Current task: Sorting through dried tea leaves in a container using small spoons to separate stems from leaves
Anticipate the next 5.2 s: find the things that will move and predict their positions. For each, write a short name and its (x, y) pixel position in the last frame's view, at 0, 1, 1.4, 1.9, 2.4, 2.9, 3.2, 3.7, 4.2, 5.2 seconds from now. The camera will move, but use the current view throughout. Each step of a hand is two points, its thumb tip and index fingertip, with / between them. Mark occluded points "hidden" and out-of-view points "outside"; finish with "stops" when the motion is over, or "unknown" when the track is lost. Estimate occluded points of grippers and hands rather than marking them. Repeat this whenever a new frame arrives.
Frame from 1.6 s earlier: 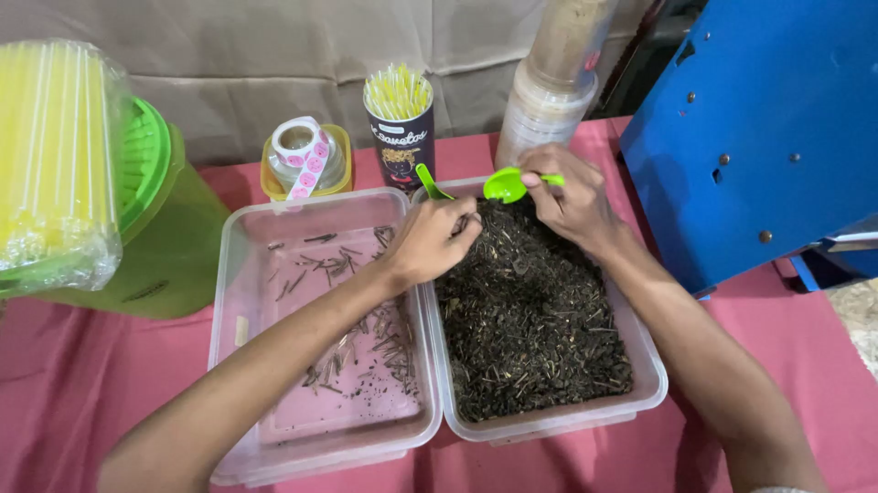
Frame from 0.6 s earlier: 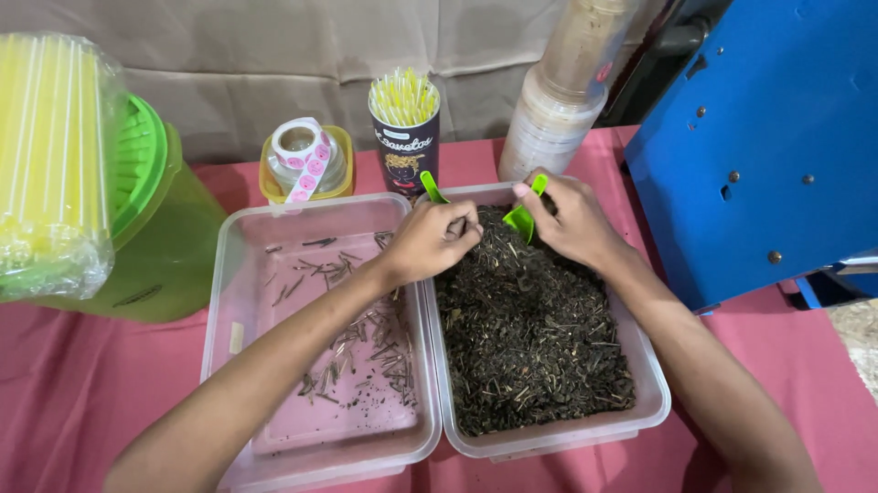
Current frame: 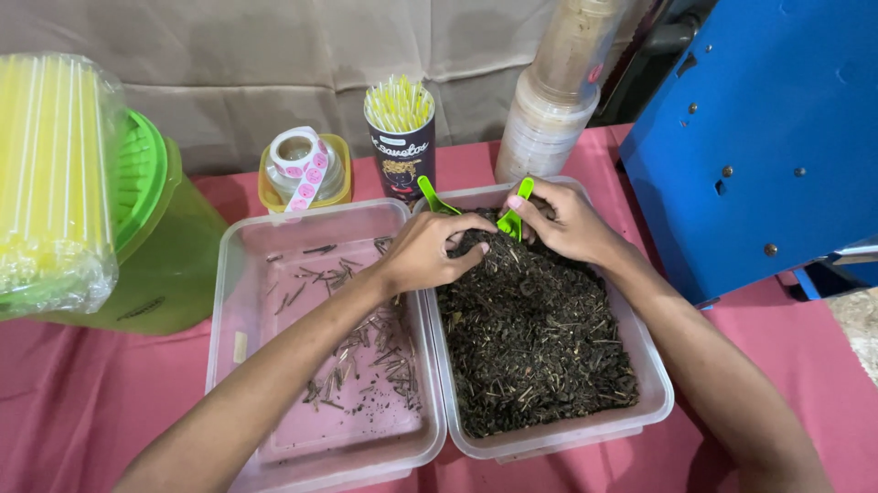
green plastic spoon: (516, 212) (523, 201) (527, 197) (520, 207) (522, 206) (525, 206) (525, 206) (517, 211) (512, 214) (512, 217)
left hand: (481, 252)/(493, 234) (475, 240)/(483, 234) (472, 235)/(479, 229) (474, 233)/(483, 226) (479, 253)/(478, 238) (474, 245)/(473, 236) (474, 244)/(474, 233) (482, 243)/(492, 230) (485, 240)/(498, 233) (502, 261)/(497, 239)
right hand: (515, 198)/(508, 206) (527, 183)/(516, 193) (531, 179)/(520, 188) (522, 191)/(513, 199) (526, 192)/(516, 199) (527, 190)/(515, 197) (528, 190)/(516, 199) (520, 203)/(510, 202) (516, 211)/(505, 207) (516, 207)/(513, 204)

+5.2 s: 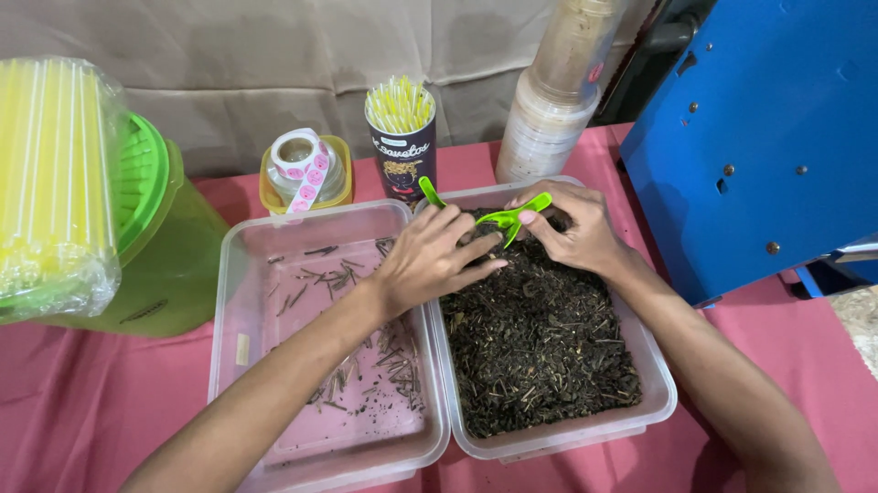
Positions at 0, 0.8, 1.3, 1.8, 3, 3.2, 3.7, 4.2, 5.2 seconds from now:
green plastic spoon: (513, 216) (524, 210) (527, 202) (518, 246) (531, 247) (548, 241) (553, 199) (532, 225) (521, 236)
left hand: (503, 261)/(498, 239) (479, 240)/(487, 232) (471, 224)/(460, 226) (459, 216)/(466, 213) (466, 219)/(475, 212) (469, 219)/(479, 211) (471, 229)/(481, 224) (474, 235)/(485, 230) (472, 235)/(476, 236)
right hand: (517, 206)/(514, 204) (531, 195)/(526, 193) (546, 190)/(549, 185) (535, 228)/(520, 225) (551, 241)/(535, 247) (566, 231)/(542, 233) (559, 157)/(558, 182) (531, 194)/(537, 218) (526, 208)/(518, 204)

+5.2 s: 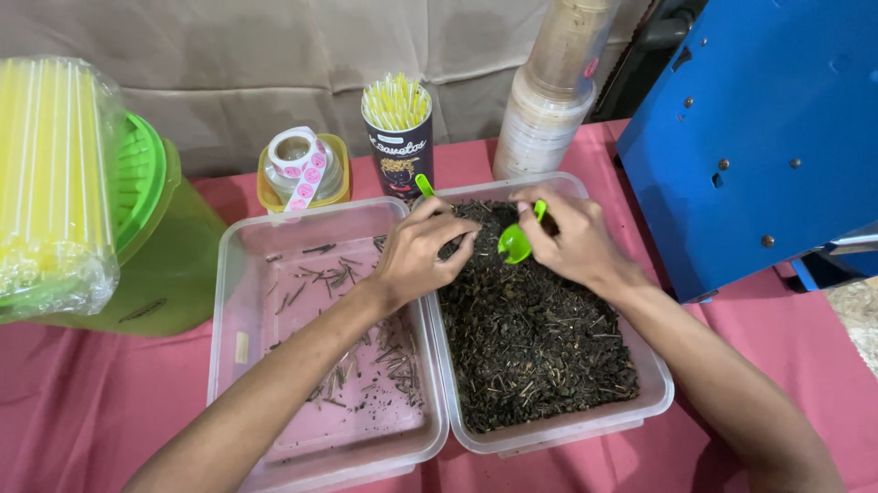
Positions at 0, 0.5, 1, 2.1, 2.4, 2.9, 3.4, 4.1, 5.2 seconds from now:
green plastic spoon: (520, 234) (513, 237) (520, 222) (544, 204) (542, 226) (536, 216) (523, 218) (530, 213) (534, 209)
right hand: (524, 206)/(516, 203) (508, 210)/(514, 221) (526, 192)/(520, 215) (549, 179)/(559, 202) (538, 186)/(555, 217) (546, 179)/(547, 205) (535, 186)/(530, 206) (548, 174)/(536, 195) (553, 171)/(541, 192)

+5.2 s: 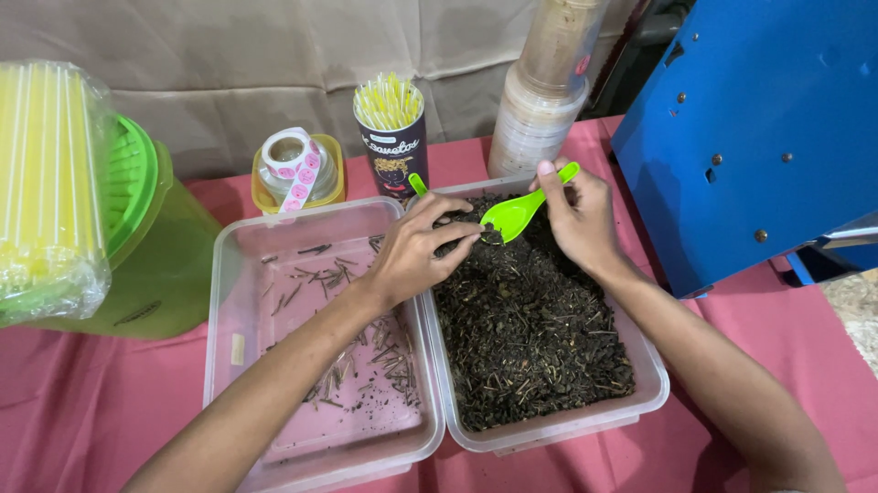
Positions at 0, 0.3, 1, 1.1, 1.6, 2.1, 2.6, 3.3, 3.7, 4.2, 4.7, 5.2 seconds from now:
green plastic spoon: (527, 205) (518, 203) (510, 217) (517, 210) (524, 202) (518, 208) (522, 202) (526, 203) (519, 214) (544, 180) (554, 232) (536, 220)
right hand: (545, 167)/(533, 188) (528, 186)/(533, 201) (522, 196)/(528, 217) (531, 188)/(537, 209) (546, 177)/(543, 196) (535, 178)/(531, 198) (535, 174)/(539, 195) (511, 202)/(523, 214) (519, 196)/(534, 223) (542, 193)/(558, 189) (533, 210)/(554, 232) (529, 186)/(543, 221)

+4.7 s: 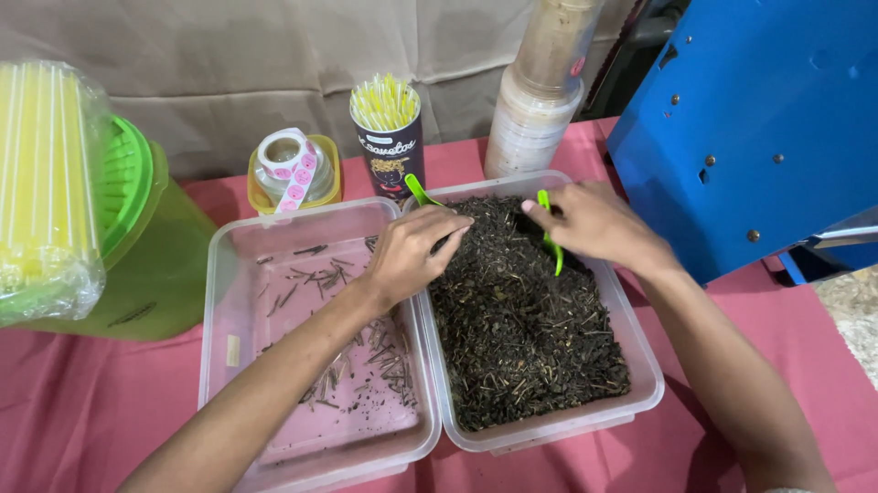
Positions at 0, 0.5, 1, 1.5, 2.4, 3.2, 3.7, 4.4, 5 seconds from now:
green plastic spoon: (550, 233) (533, 221) (539, 195) (552, 228) (514, 209) (494, 219) (500, 212) (478, 264) (481, 278)
left hand: (462, 230)/(472, 226) (461, 229)/(474, 226) (459, 226)/(468, 222) (457, 228)/(469, 224) (446, 218)/(457, 213) (446, 217)/(457, 211) (434, 215)/(444, 209) (440, 215)/(451, 210) (445, 215)/(454, 210)
right hand: (529, 211)/(551, 233) (526, 187)/(539, 221) (535, 177)/(543, 182) (529, 215)/(562, 226) (515, 190)/(522, 210) (504, 236)/(491, 227) (516, 209)/(509, 204) (486, 247)/(504, 273) (483, 255)/(506, 276)

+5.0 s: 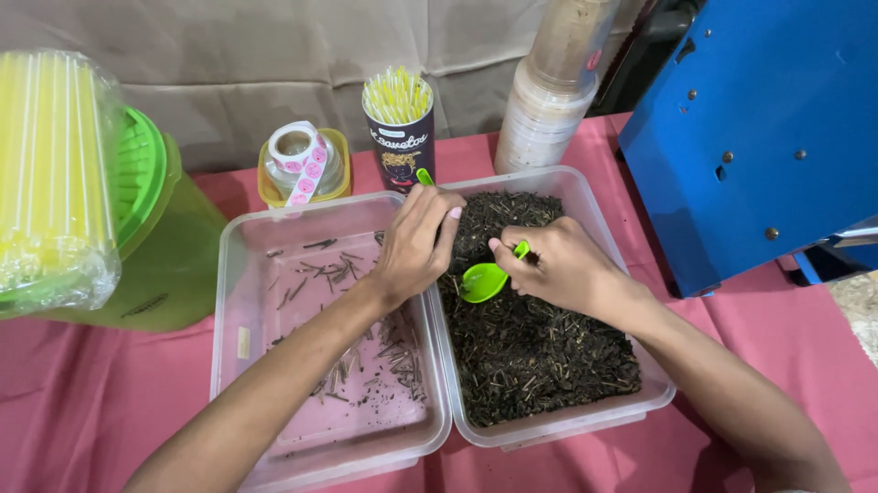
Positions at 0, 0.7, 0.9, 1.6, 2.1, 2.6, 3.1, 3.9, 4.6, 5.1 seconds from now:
green plastic spoon: (492, 274) (500, 252) (524, 217) (534, 208) (526, 215) (505, 223) (493, 230) (514, 213) (522, 203) (528, 196)
small dried tea stem: hidden (464, 283) (482, 242) (498, 236) (487, 235) hidden hidden hidden hidden hidden
left hand: (457, 210)/(467, 205) (459, 209)/(469, 206) (464, 213)/(472, 211) (488, 237)/(489, 235) (482, 229)/(483, 229) (488, 234)/(483, 228) (424, 260)/(417, 260) (460, 272)/(467, 255) (476, 248)/(488, 240) (478, 232)/(480, 223)
right hand: (495, 251)/(519, 272) (499, 222)/(507, 245) (527, 188)/(534, 213) (550, 198)/(546, 208) (539, 198)/(537, 210) (510, 220)/(513, 182) (501, 221)/(501, 193) (522, 194)/(525, 173) (532, 184)/(537, 165) (537, 174)/(541, 159)

